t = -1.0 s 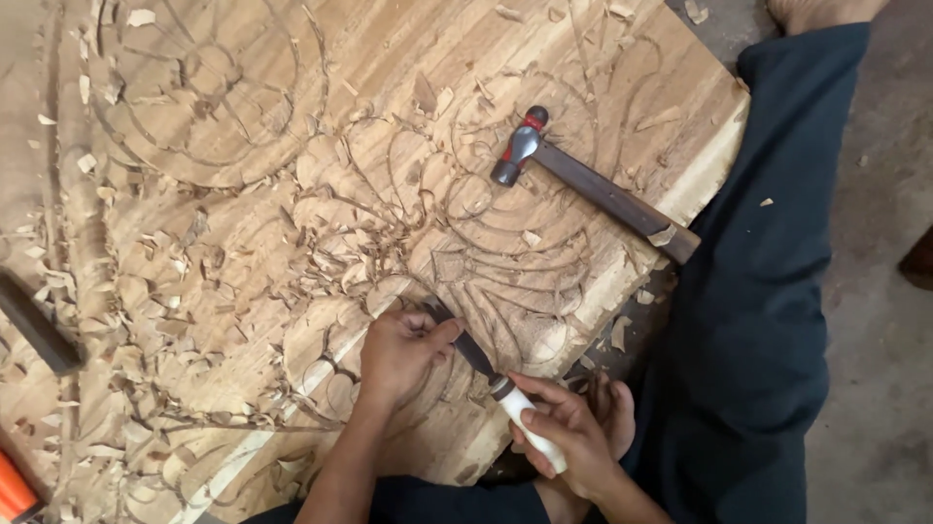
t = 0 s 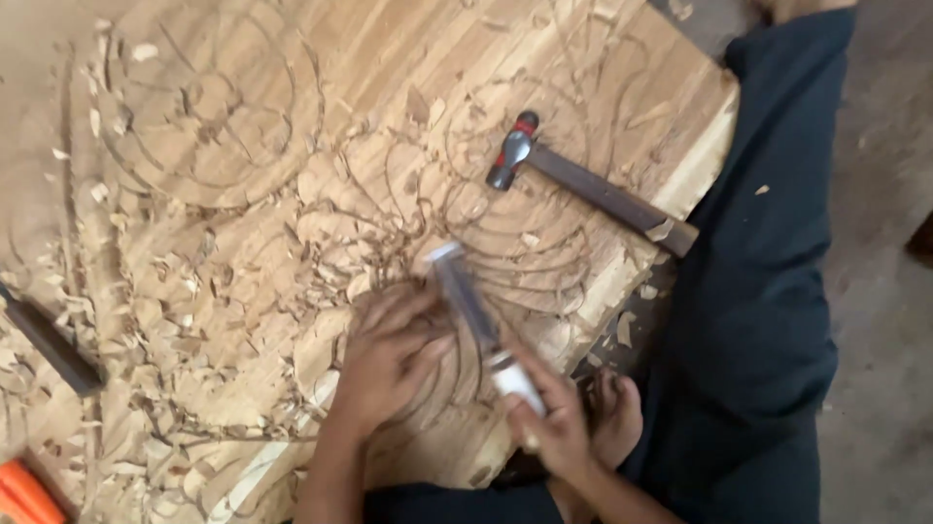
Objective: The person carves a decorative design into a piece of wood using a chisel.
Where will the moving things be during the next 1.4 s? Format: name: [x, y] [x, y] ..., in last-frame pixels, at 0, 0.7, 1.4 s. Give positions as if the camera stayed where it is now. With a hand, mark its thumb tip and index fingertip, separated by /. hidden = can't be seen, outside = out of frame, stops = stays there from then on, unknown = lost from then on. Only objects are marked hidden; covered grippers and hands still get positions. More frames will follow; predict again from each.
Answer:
white-handled chisel: [493, 349] [469, 426] [473, 424]
left hand: [424, 319]/[431, 313] [467, 358]/[471, 353] [463, 351]/[456, 361]
right hand: [510, 402]/[507, 355] [475, 467]/[475, 418] [475, 448]/[472, 400]

